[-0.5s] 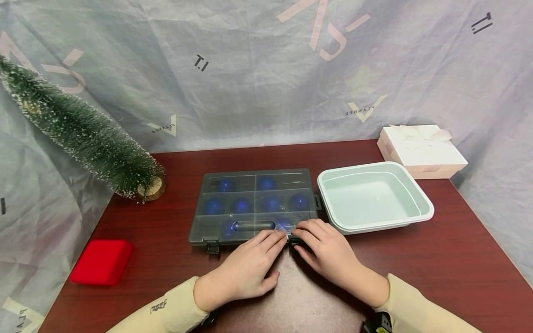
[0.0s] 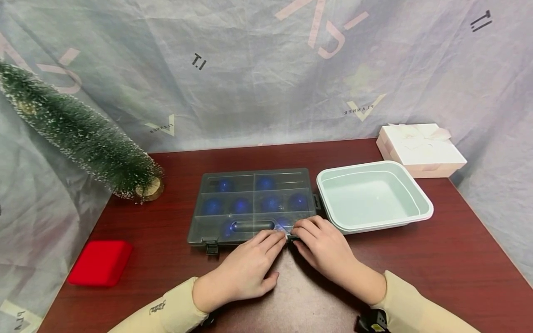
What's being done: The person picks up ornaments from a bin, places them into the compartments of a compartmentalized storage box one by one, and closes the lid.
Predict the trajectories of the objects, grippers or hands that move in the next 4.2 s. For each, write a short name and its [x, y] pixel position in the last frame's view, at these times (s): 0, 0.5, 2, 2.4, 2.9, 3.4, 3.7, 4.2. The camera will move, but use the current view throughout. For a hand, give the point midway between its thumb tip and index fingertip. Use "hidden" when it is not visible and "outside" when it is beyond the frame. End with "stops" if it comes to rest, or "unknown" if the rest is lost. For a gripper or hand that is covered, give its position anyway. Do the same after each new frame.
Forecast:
left hand: [286, 255] [271, 242] [202, 244] stops
right hand: [297, 237] [297, 237] [256, 257] [227, 260] [218, 254] [214, 261] [215, 246] [216, 242]

